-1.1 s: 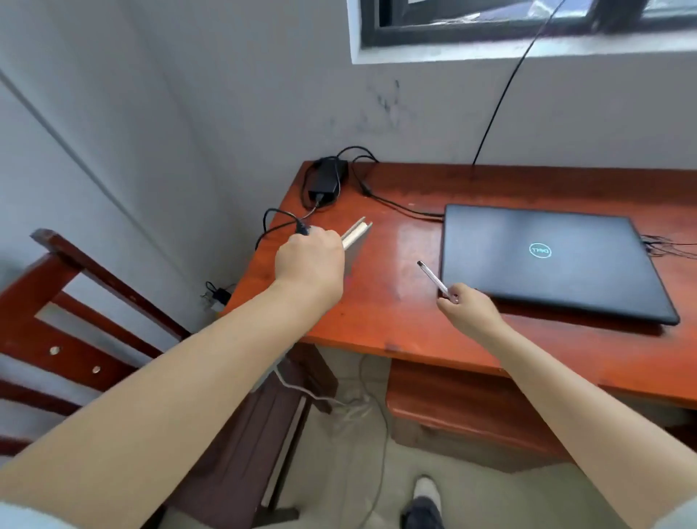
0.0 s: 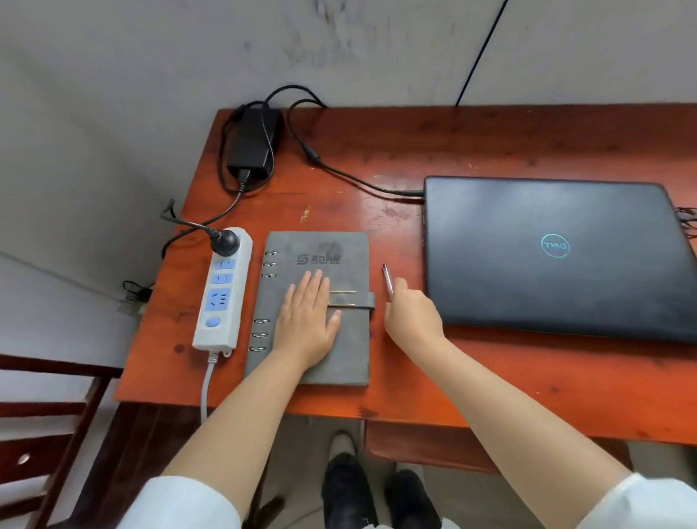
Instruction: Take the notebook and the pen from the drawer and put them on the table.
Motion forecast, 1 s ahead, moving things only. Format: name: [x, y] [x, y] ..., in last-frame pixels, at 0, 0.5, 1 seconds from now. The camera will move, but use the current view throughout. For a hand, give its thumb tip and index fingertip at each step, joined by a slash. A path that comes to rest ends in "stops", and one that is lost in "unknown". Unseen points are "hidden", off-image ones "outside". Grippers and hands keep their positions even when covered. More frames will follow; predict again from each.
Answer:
slim gray pen: [392, 294] [391, 305] [408, 313]
left hand: [334, 307]/[321, 271] [340, 305]/[325, 268] [308, 310]/[292, 279]
right hand: [397, 301]/[398, 295] [387, 306]/[401, 303] [358, 320]/[369, 295]

